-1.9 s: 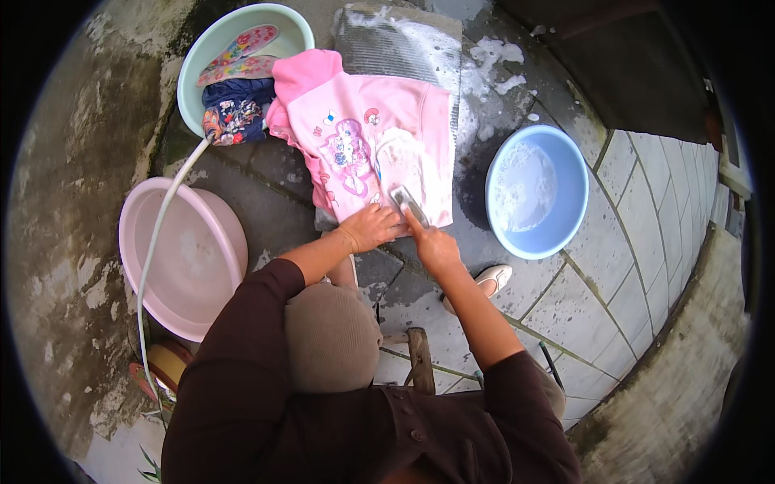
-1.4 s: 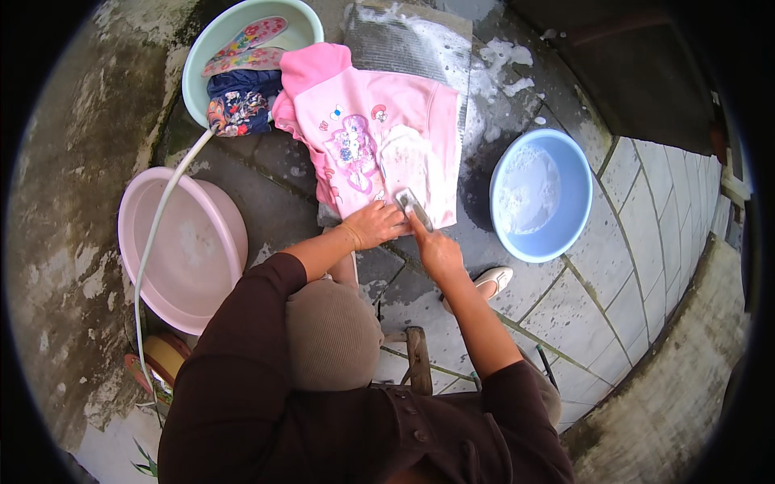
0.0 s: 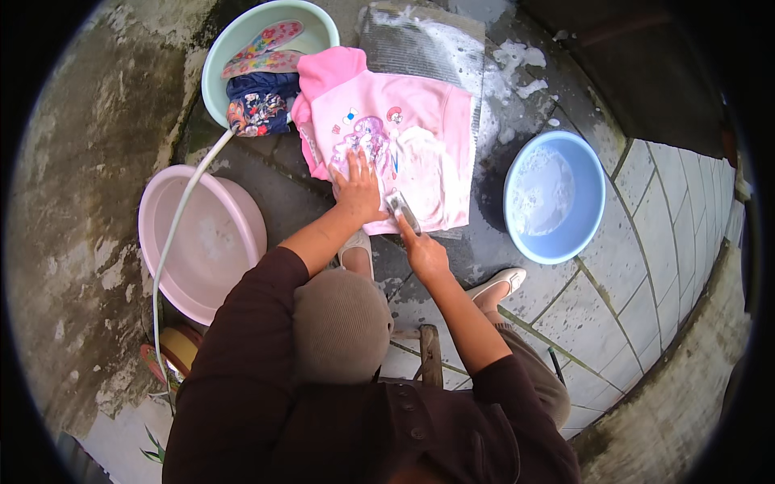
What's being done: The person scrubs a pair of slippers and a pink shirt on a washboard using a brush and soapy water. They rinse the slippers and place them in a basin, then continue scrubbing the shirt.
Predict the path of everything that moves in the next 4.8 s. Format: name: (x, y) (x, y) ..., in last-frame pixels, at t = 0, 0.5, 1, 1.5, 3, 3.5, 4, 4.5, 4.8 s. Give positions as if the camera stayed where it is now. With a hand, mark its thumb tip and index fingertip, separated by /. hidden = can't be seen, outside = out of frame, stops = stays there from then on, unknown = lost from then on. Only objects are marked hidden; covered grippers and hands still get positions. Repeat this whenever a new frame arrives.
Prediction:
scrubbing brush: (403, 213) (401, 195) (394, 161) (394, 163) (419, 169) (433, 146) (476, 169) (467, 162) (483, 185)
left hand: (383, 215)/(369, 163) (386, 215)/(370, 163) (386, 214)/(371, 162) (385, 217)/(371, 168) (388, 216)/(369, 160) (386, 215)/(369, 161) (395, 182)/(394, 177) (394, 184)/(392, 180) (406, 185)/(403, 178)
right hand: (406, 230)/(400, 209) (406, 225)/(400, 200) (400, 191)/(392, 167) (399, 195)/(393, 168) (424, 196)/(417, 171) (434, 173)/(432, 151) (460, 192)/(490, 177) (456, 192)/(477, 175) (470, 206)/(496, 191)

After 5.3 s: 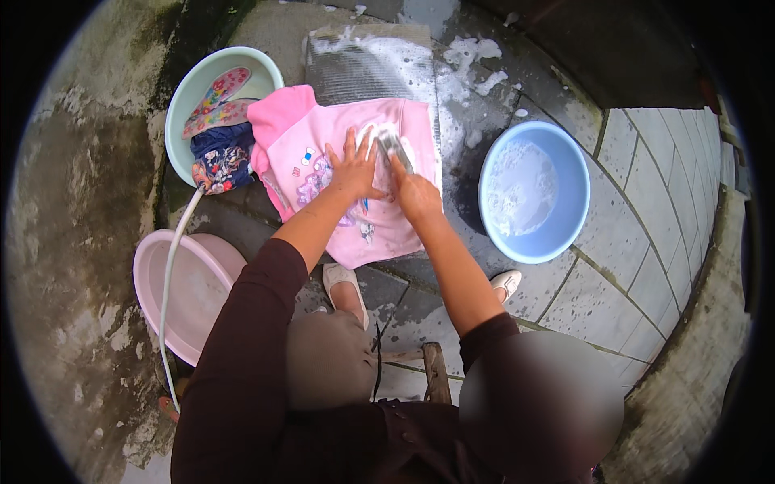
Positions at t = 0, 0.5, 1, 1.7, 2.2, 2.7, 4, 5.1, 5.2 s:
pink shirt: (351, 175) (350, 178) (358, 173) (383, 191) (384, 196) (371, 151) (357, 197) stops
scrubbing brush: (394, 152) (400, 205) (416, 211) (491, 171) (454, 171) (500, 98) (420, 102) (491, 179) (495, 180)
left hand: (380, 199)/(373, 139) (378, 202)/(368, 143) (327, 155)/(299, 131) (380, 245)/(389, 221) (354, 220)/(354, 205) (333, 237)/(333, 192) (354, 188)/(341, 165) (212, 287)/(208, 283) (229, 295)/(226, 289)
right hand: (401, 179)/(393, 157) (411, 228)/(397, 200) (414, 231)/(425, 200) (473, 185)/(478, 188) (443, 187)/(456, 189) (464, 119)/(471, 126) (422, 122)/(429, 110) (477, 202)/(475, 193) (479, 204)/(477, 195)

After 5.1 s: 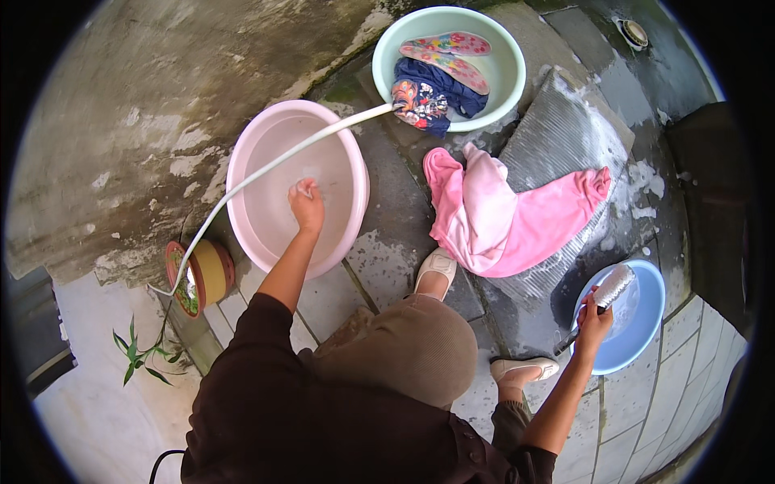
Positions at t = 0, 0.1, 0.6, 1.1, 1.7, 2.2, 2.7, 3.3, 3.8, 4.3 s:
scrubbing brush: (612, 288) (614, 291) (602, 309) (570, 292) (548, 274) (530, 256) (518, 267) (578, 308) (657, 335) (632, 277)
left hand: (331, 190)/(328, 183) (331, 208)/(330, 200) (340, 214)/(340, 203) (305, 212)/(306, 199) (278, 335)/(275, 328) (280, 352)/(277, 341) (283, 342)/(280, 327) (291, 346)/(287, 331) (302, 369)/(300, 351) (250, 389)/(270, 375)
right hand: (592, 297)/(594, 289) (592, 300)/(594, 291) (576, 313)/(579, 305) (555, 310)/(557, 303) (535, 290)/(556, 276) (524, 273)/(533, 252) (514, 283)/(516, 260) (563, 312)/(579, 289) (629, 352)/(661, 324) (611, 290)/(629, 261)

